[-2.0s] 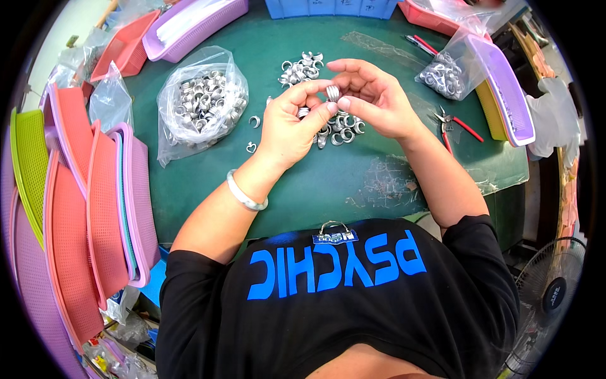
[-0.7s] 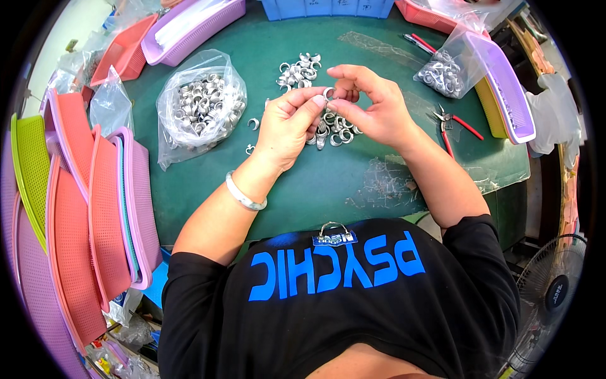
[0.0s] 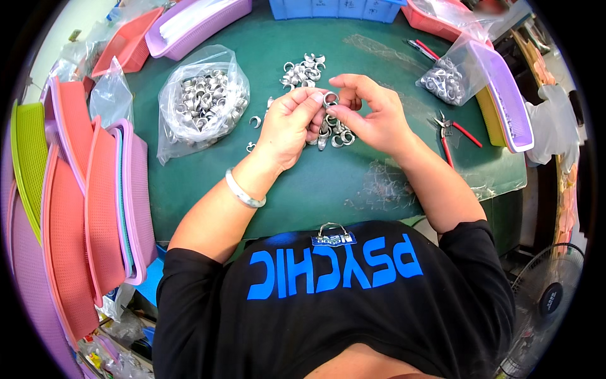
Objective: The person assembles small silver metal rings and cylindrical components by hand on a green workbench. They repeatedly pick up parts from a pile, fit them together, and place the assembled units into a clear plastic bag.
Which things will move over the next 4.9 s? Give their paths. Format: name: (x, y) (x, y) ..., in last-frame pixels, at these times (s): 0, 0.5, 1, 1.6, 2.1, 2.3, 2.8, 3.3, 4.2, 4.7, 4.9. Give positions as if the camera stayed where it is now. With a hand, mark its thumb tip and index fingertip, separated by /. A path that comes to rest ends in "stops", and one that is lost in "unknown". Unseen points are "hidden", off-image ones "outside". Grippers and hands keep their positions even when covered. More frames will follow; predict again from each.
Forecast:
right hand: (335, 109)/(333, 83) (333, 110)/(333, 85) (332, 111)/(327, 92) (330, 110)/(323, 98) (332, 104)/(328, 94) (337, 97)/(328, 92) (338, 92)/(328, 93) (338, 94)/(330, 94) (340, 96)/(334, 99) stops

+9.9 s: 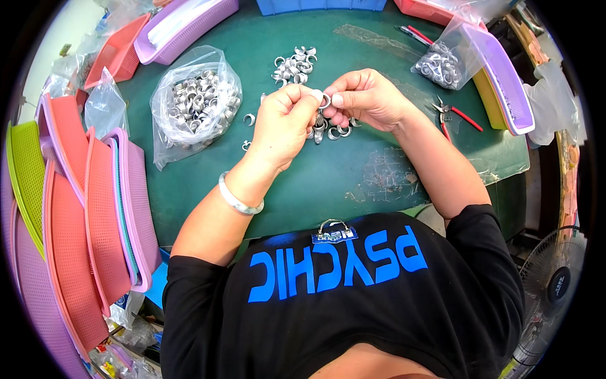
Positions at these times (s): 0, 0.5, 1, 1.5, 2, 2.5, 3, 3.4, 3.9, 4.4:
ribbed silver ring: (323, 100) (324, 101) (325, 102) (325, 103) (325, 103) (322, 100) (296, 80) hidden hidden hidden
left hand: (319, 96)/(323, 103) (319, 96)/(323, 104) (321, 98)/(323, 106) (321, 99)/(323, 107) (321, 99)/(324, 108) (320, 96)/(322, 105) (292, 76)/(296, 84) (192, 80)/(187, 85) (198, 73)/(194, 70) (317, 103)/(317, 92)
right hand: (335, 97)/(326, 97) (337, 98)/(326, 95) (336, 99)/(330, 97) (336, 99)/(331, 98) (337, 100)/(330, 99) (339, 100)/(328, 98) (341, 91)/(330, 87) (337, 95)/(330, 88) (338, 98)/(334, 94) (333, 83)/(327, 81)

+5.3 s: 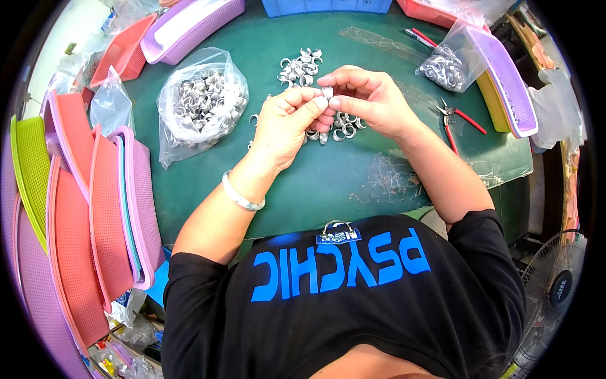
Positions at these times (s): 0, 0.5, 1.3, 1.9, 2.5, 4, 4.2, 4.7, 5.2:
ribbed silver ring: (327, 93) (328, 93) (325, 92) (320, 91) (315, 102) (302, 111) stops
left hand: (322, 98)/(328, 96) (319, 96)/(329, 100) (317, 96)/(328, 89) (318, 100)/(321, 85) (311, 97)/(317, 93) (333, 109)/(330, 108) (333, 109)/(330, 106) (328, 107)/(329, 101) (327, 106)/(328, 98)
right hand: (334, 102)/(321, 83) (339, 103)/(326, 70) (345, 98)/(327, 69) (351, 80)/(339, 68) (334, 95)/(334, 93) (341, 101)/(329, 86) (341, 101)/(329, 86) (339, 104)/(328, 84) (339, 104)/(328, 78)

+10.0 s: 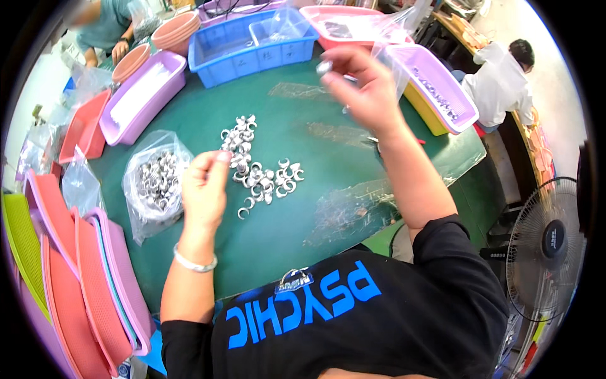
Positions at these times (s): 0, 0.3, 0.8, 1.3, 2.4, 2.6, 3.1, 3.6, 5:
ribbed silver ring: (324, 67) (405, 33) hidden hidden hidden hidden hidden hidden hidden
ribbed silver ring: hidden hidden hidden hidden (250, 160) (254, 162) (260, 168) (259, 167) (271, 173)
left hand: (224, 157)/(228, 157) (164, 158)/(162, 161) (156, 163)/(156, 161) (170, 153)/(169, 151) (253, 168)/(253, 155) (258, 172)/(254, 155) (262, 177)/(258, 157) (259, 172)/(250, 144) (271, 177)/(271, 178)
right hand: (328, 78)/(328, 61) (405, 37)/(404, 30) (392, 45)/(385, 37) (339, 109)/(329, 99) (266, 168)/(259, 163) (269, 170)/(260, 158) (268, 173)/(256, 151) (269, 172)/(256, 143) (278, 166)/(269, 167)

